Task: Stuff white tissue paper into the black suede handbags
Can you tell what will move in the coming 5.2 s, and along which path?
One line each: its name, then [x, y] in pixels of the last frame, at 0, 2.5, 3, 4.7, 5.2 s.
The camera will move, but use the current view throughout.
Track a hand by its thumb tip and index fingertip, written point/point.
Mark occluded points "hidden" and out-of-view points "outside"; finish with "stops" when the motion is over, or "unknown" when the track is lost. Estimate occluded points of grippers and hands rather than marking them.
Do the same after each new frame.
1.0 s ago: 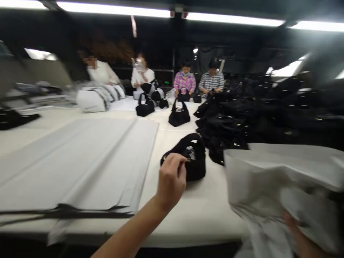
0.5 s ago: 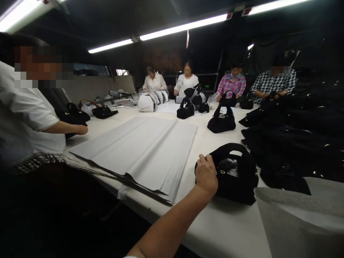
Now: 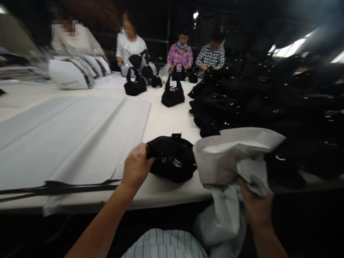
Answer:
black suede handbag: [172, 159] [173, 173] [172, 174] [151, 187] [156, 188]
white tissue paper sheet: [234, 179] [212, 194] [210, 187] hidden [216, 172]
left hand: [152, 156]/[150, 152] [162, 153]/[159, 153] [161, 149]/[156, 152] [153, 184]/[147, 175] [143, 183]/[146, 170]
right hand: [239, 178]/[244, 178] [183, 163]/[174, 158] [181, 158]/[176, 159] unknown

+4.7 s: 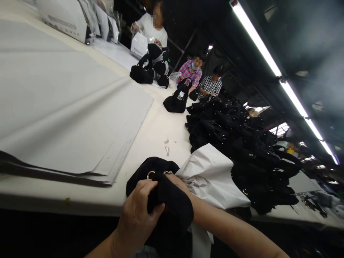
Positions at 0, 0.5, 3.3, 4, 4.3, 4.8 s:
black suede handbag: [159, 197] [165, 199] [173, 174] [167, 189] [172, 188] [162, 196]
white tissue paper sheet: hidden [217, 194] hidden [212, 187] [209, 198] [206, 187]
left hand: [159, 194]/[158, 182] [150, 191]/[157, 175] [182, 160]/[177, 152] [157, 180]/[152, 171] [162, 174]/[155, 171] [164, 176]/[165, 180]

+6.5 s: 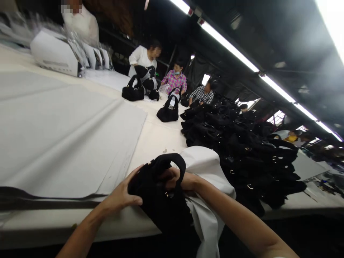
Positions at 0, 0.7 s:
black suede handbag: [160, 197] [158, 191]
white tissue paper sheet: [208, 190] [214, 182]
left hand: [146, 200]/[145, 165] [145, 171]/[139, 171]

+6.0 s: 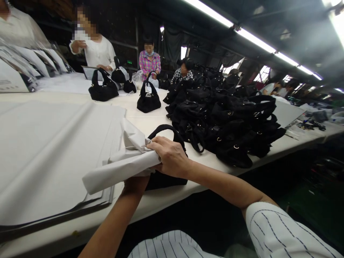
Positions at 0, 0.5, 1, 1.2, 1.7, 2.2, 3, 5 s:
black suede handbag: hidden hidden [156, 166] [154, 169] [149, 175] [155, 184] [160, 179] [161, 180]
white tissue paper sheet: [128, 159] [136, 161] [153, 157] [160, 165] hidden hidden [169, 167] hidden
right hand: [150, 162]/[146, 148] [156, 169]/[150, 170] [145, 161]/[143, 163] [151, 164]/[148, 168] unknown

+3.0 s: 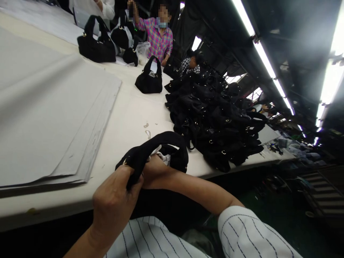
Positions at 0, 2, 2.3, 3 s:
white tissue paper sheet: [163, 158] hidden [169, 164] [151, 167]
left hand: [140, 173]/[137, 175] [141, 180]/[137, 176] [144, 183]/[140, 177] [147, 176]/[132, 169]

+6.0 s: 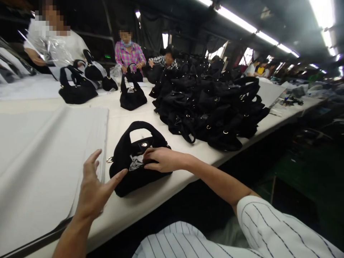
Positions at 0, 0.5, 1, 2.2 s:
black suede handbag: [141, 165] [142, 160] [146, 165] [150, 169]
white tissue paper sheet: [137, 162] [144, 156] [150, 160] [153, 166]
left hand: [125, 168]/[101, 150] [135, 164]/[123, 157] [144, 169]/[125, 170] [139, 174]/[129, 186]
right hand: [146, 166]/[143, 164] [152, 173]/[156, 161] [163, 173]/[157, 165] [169, 165]/[163, 167]

